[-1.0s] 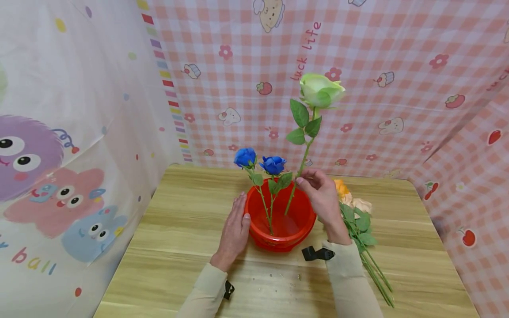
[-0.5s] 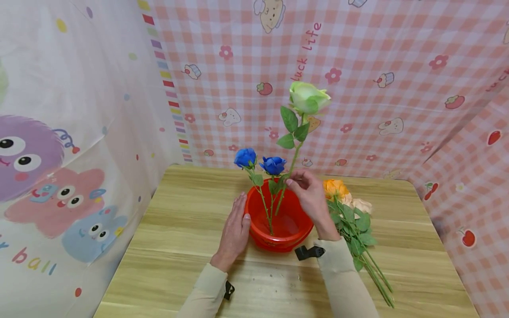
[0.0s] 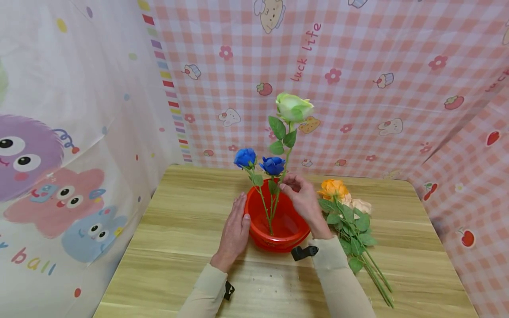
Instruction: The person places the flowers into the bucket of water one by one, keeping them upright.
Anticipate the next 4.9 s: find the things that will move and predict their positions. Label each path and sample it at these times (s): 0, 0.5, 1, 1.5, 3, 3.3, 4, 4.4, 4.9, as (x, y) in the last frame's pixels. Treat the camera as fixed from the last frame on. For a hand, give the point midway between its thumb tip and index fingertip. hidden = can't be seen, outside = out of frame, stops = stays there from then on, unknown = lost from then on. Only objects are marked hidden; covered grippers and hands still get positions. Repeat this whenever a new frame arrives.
pale green rose: (293, 109) (276, 121) (266, 129) (259, 136) (258, 143) stops
right hand: (279, 182) (274, 190) (271, 195) (269, 200) (275, 195) (285, 192) (316, 195) (334, 200) (349, 205)

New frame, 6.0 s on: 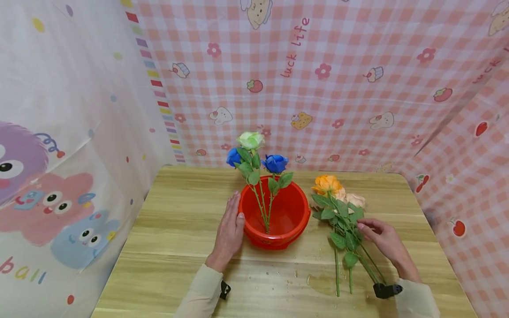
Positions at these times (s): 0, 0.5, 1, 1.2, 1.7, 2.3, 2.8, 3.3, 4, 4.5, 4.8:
orange rose: (326, 185) (326, 185) (326, 185) (326, 184) (328, 183) (334, 170) (340, 159) (343, 150) (346, 138) (347, 128) (346, 121)
right hand: (352, 219) (351, 228) (350, 234) (350, 235) (352, 234) (354, 227) (354, 218) (352, 213) (345, 204) (338, 199) (334, 196)

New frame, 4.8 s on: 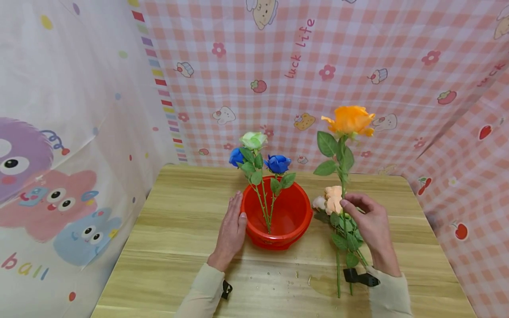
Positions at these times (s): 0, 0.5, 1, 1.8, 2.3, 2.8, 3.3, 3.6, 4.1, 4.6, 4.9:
orange rose: (351, 122) (346, 112) (340, 103) (332, 91) (326, 91) (325, 104) (315, 119) (309, 128) (298, 133) (282, 133) (276, 134)
right hand: (337, 197) (329, 192) (322, 188) (312, 181) (301, 179) (291, 180) (285, 186) (282, 191) (277, 196) (274, 197) (272, 197)

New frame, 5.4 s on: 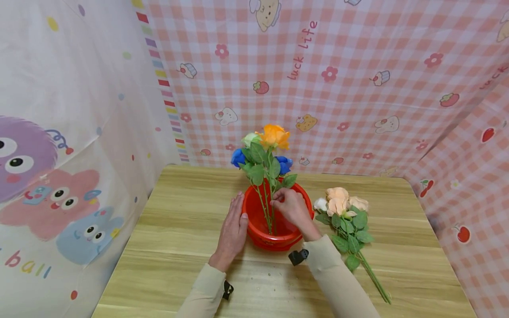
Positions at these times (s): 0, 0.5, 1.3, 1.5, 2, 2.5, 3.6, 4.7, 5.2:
right hand: (270, 199) (268, 200) (268, 200) (270, 198) (281, 195) (300, 199) (329, 208) (361, 216) (369, 223)

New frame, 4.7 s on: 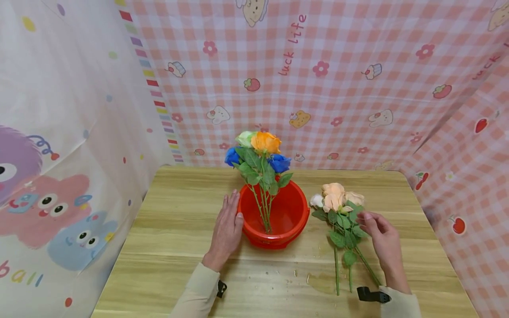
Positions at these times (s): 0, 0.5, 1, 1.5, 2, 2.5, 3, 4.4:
large peach rose: (333, 195) (333, 195) (333, 195) (333, 195) (333, 195) (333, 196) (333, 196) (349, 177)
right hand: (356, 212) (364, 218) (368, 228) (361, 242) (354, 249) (353, 250) (354, 248) (357, 228)

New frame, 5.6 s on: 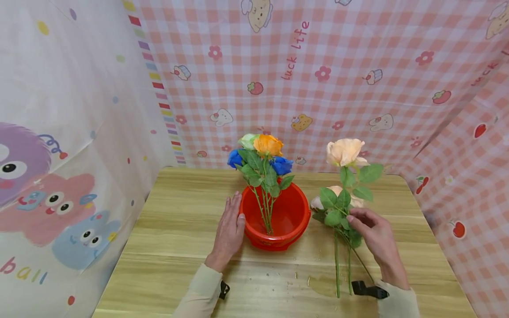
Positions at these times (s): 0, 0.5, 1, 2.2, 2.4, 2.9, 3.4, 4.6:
large peach rose: (345, 153) (337, 144) (329, 135) (308, 121) (304, 124) (290, 139) (274, 147) (259, 153)
right hand: (342, 211) (332, 204) (322, 198) (296, 187) (291, 187) (281, 195) (275, 201) (266, 204)

